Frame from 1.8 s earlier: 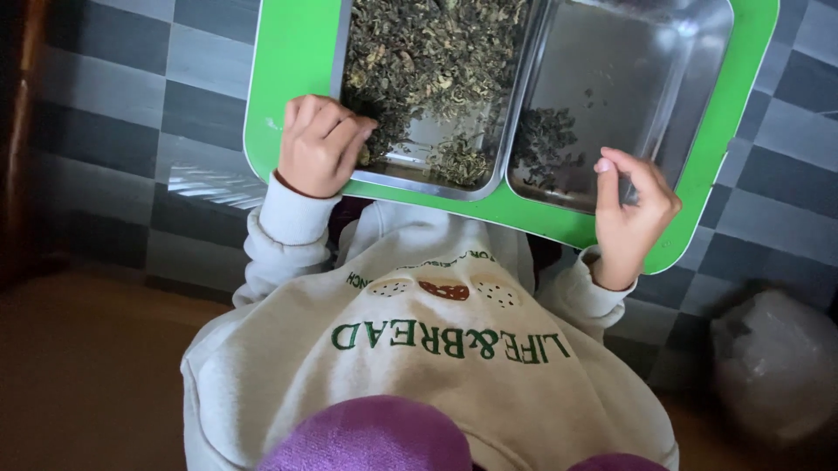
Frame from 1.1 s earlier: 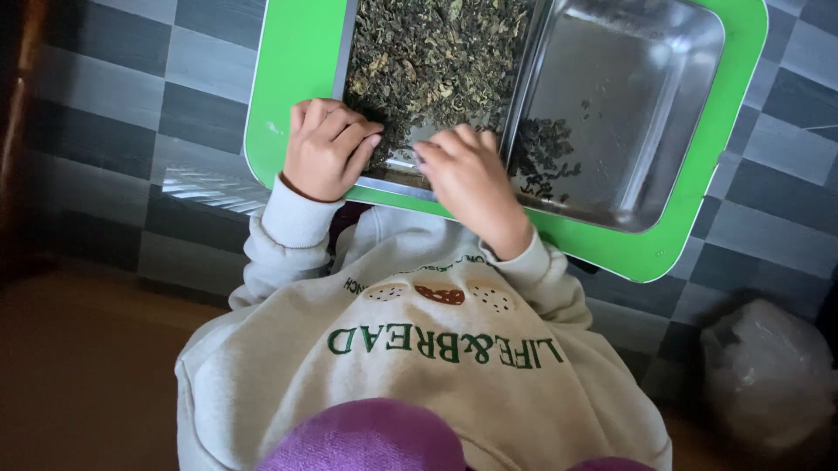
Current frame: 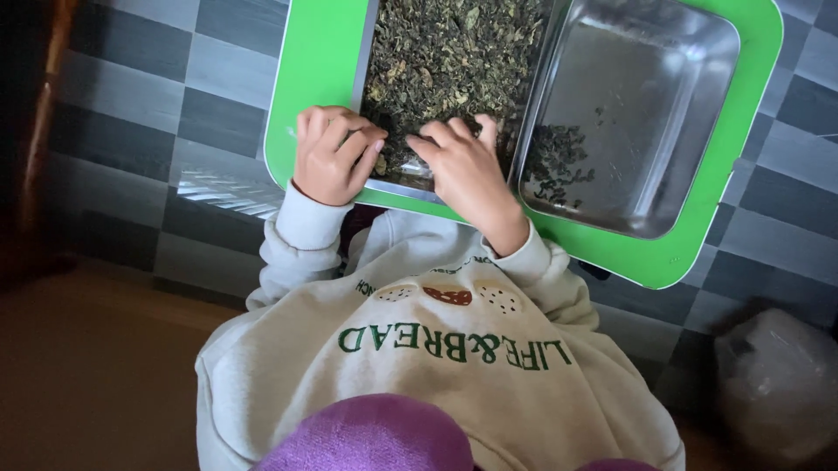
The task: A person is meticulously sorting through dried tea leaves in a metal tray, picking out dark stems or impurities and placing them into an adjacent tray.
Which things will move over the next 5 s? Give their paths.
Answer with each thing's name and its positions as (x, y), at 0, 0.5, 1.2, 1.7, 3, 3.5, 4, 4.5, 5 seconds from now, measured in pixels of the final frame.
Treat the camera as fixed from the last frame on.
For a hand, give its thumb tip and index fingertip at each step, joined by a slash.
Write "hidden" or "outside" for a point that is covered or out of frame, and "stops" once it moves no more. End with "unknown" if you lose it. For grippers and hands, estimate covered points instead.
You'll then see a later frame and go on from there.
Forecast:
left hand: (383, 137)/(377, 140) (383, 141)/(379, 142) (397, 141)/(392, 144) (423, 129)/(428, 128) (437, 146)/(428, 138) (431, 142)/(438, 141) (410, 152)/(401, 151) (419, 144)/(421, 143) (433, 152)/(441, 154)
right hand: (439, 157)/(416, 145) (455, 163)/(439, 155) (458, 160)/(453, 156) (460, 141)/(452, 128) (451, 142)/(455, 144) (601, 143)/(600, 137) (463, 143)/(471, 147) (454, 150)/(460, 149) (556, 131)/(563, 136)

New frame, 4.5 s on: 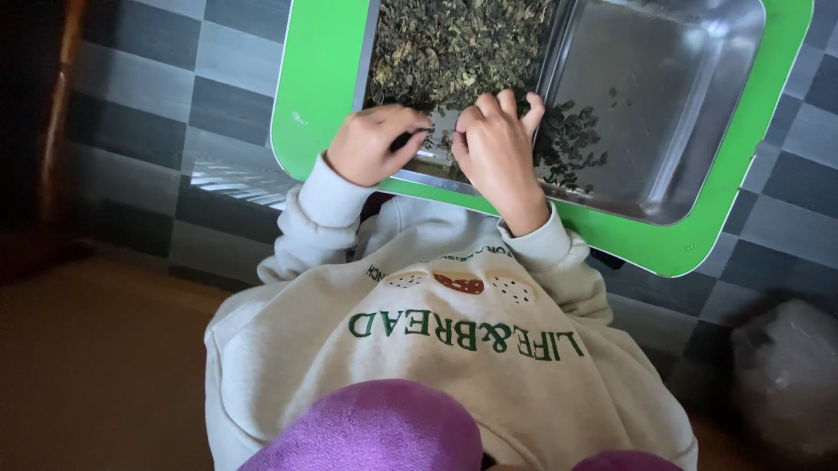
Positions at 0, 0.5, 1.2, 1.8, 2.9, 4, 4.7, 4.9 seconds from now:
left hand: (425, 130)/(427, 128) (439, 139)/(448, 141) (425, 144)/(424, 139) (439, 142)/(428, 136) (410, 127)/(413, 136) (455, 144)/(470, 138) (468, 149)/(470, 141) (474, 147)/(473, 136)
right hand: (461, 136)/(466, 135) (565, 114)/(572, 119) (593, 115)/(592, 111) (550, 127)/(548, 124) (644, 119)/(624, 118) (536, 131)/(533, 128) (521, 137)/(517, 133) (507, 146)/(509, 138)

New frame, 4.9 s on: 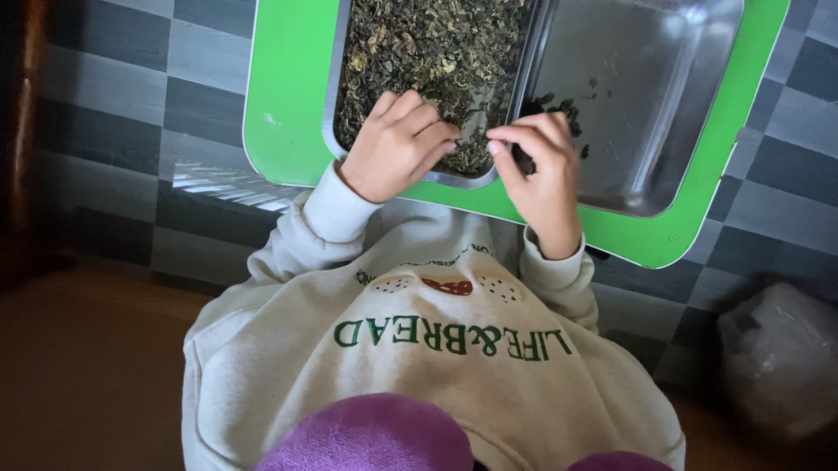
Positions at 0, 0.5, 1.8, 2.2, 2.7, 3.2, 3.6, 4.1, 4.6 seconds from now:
small dried tea leaf with stem: hidden hidden hidden hidden (425, 133) (422, 133) (426, 129) (454, 145) (462, 147)
left hand: (458, 142)/(457, 132) (469, 163)/(472, 151) (381, 95)/(392, 90) (369, 107)/(370, 98) (412, 119)/(412, 122) (410, 113)/(411, 111) (412, 110)/(404, 113) (446, 150)/(454, 136) (457, 151)/(460, 137)
right hand: (491, 140)/(492, 133) (471, 160)/(474, 157) (575, 155)/(575, 155) (434, 143)/(427, 122) (439, 146)/(439, 126) (435, 147)/(438, 131) (443, 132)/(439, 123) (455, 156)/(448, 131) (459, 159)/(454, 141)

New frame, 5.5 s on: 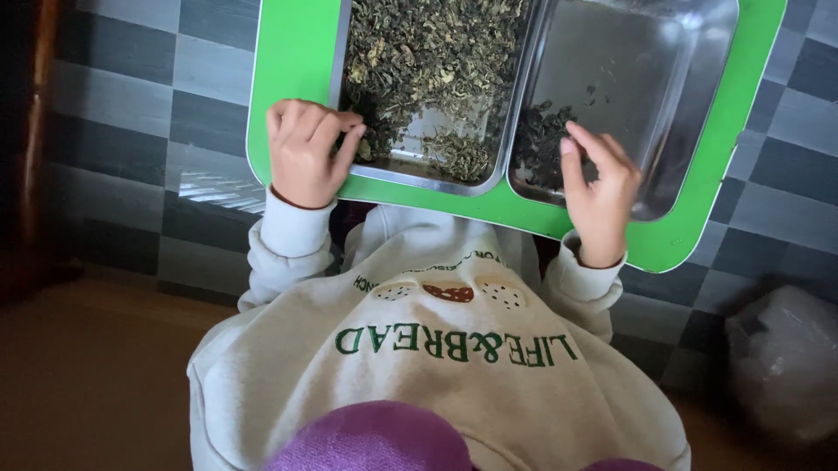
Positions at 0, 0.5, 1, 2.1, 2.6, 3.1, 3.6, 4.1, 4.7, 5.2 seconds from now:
left hand: (362, 124)/(352, 132) (418, 139)/(426, 137) (440, 152)/(446, 136) (350, 131)/(354, 122) (338, 122)/(342, 118) (349, 125)/(357, 119) (384, 93)/(407, 94) (410, 107)/(406, 92) (411, 113)/(427, 108) (387, 103)/(389, 106)
right hand: (568, 142)/(564, 128) (494, 142)/(490, 134) (485, 142)/(473, 137) (444, 160)/(448, 153) (414, 149)/(407, 136) (403, 132)/(403, 127) (443, 130)/(434, 113) (451, 134)/(443, 116) (439, 135)/(433, 118) (427, 140)/(427, 120)

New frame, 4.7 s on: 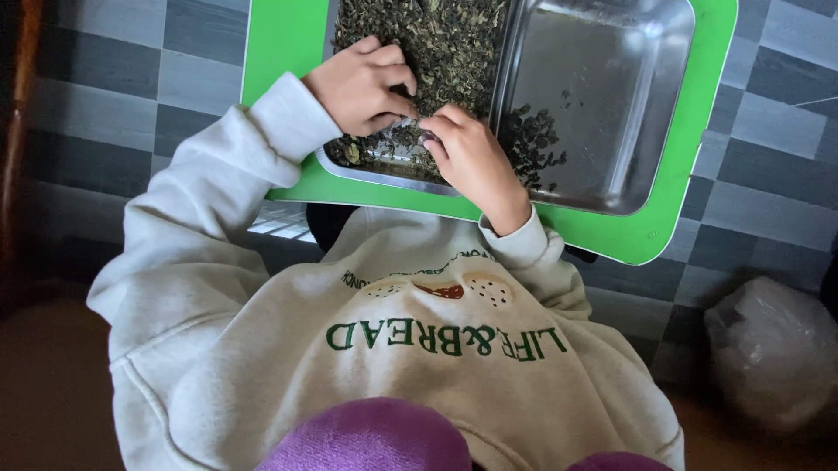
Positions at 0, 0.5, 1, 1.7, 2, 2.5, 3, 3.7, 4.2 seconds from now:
left hand: (399, 121)/(415, 116) (377, 111)/(379, 114) (375, 141)/(359, 141) (400, 137)/(398, 127) (409, 139)/(404, 130) (401, 143)/(403, 132) (402, 131)/(403, 131) (451, 171)/(442, 159) (459, 178)/(455, 169)
right hand: (427, 141)/(421, 125) (416, 146)/(415, 127) (395, 146)/(397, 143) (502, 131)/(501, 124) (577, 142)/(581, 138) (582, 143)/(585, 133) (597, 147)/(589, 134) (464, 173)/(461, 165) (466, 177)/(470, 170)

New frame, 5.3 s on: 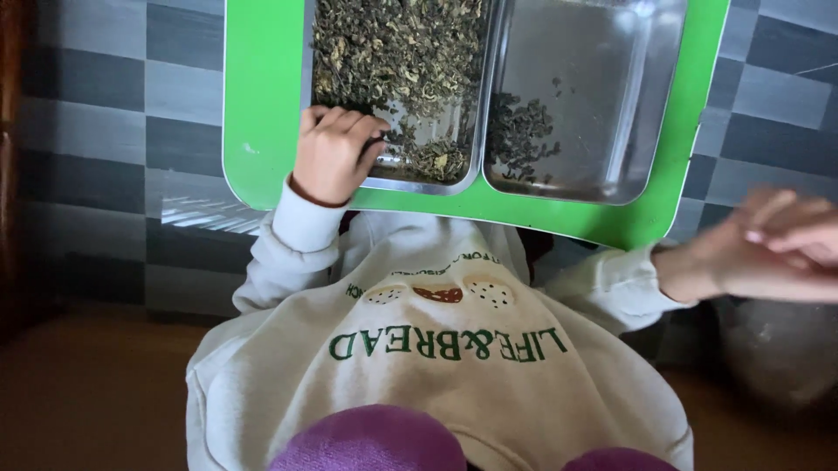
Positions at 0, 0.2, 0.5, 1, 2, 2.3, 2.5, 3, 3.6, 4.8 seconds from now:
left hand: (383, 140)/(385, 130) (393, 141)/(395, 134) (397, 135)/(399, 123) (390, 126)/(386, 119) (400, 149)/(384, 119) (397, 136)/(395, 123) (393, 125)/(388, 125) (432, 201)/(427, 196) (389, 133)/(388, 114) (393, 129)/(389, 116)
right hand: outside/(778, 246) (817, 260)/(717, 230) (810, 241)/(716, 215) (703, 173)/(627, 185) (530, 127)/(529, 113) (527, 131)/(524, 110) (522, 131)/(512, 119) (435, 198)/(430, 188) (529, 121)/(529, 119) (486, 146)/(485, 155)

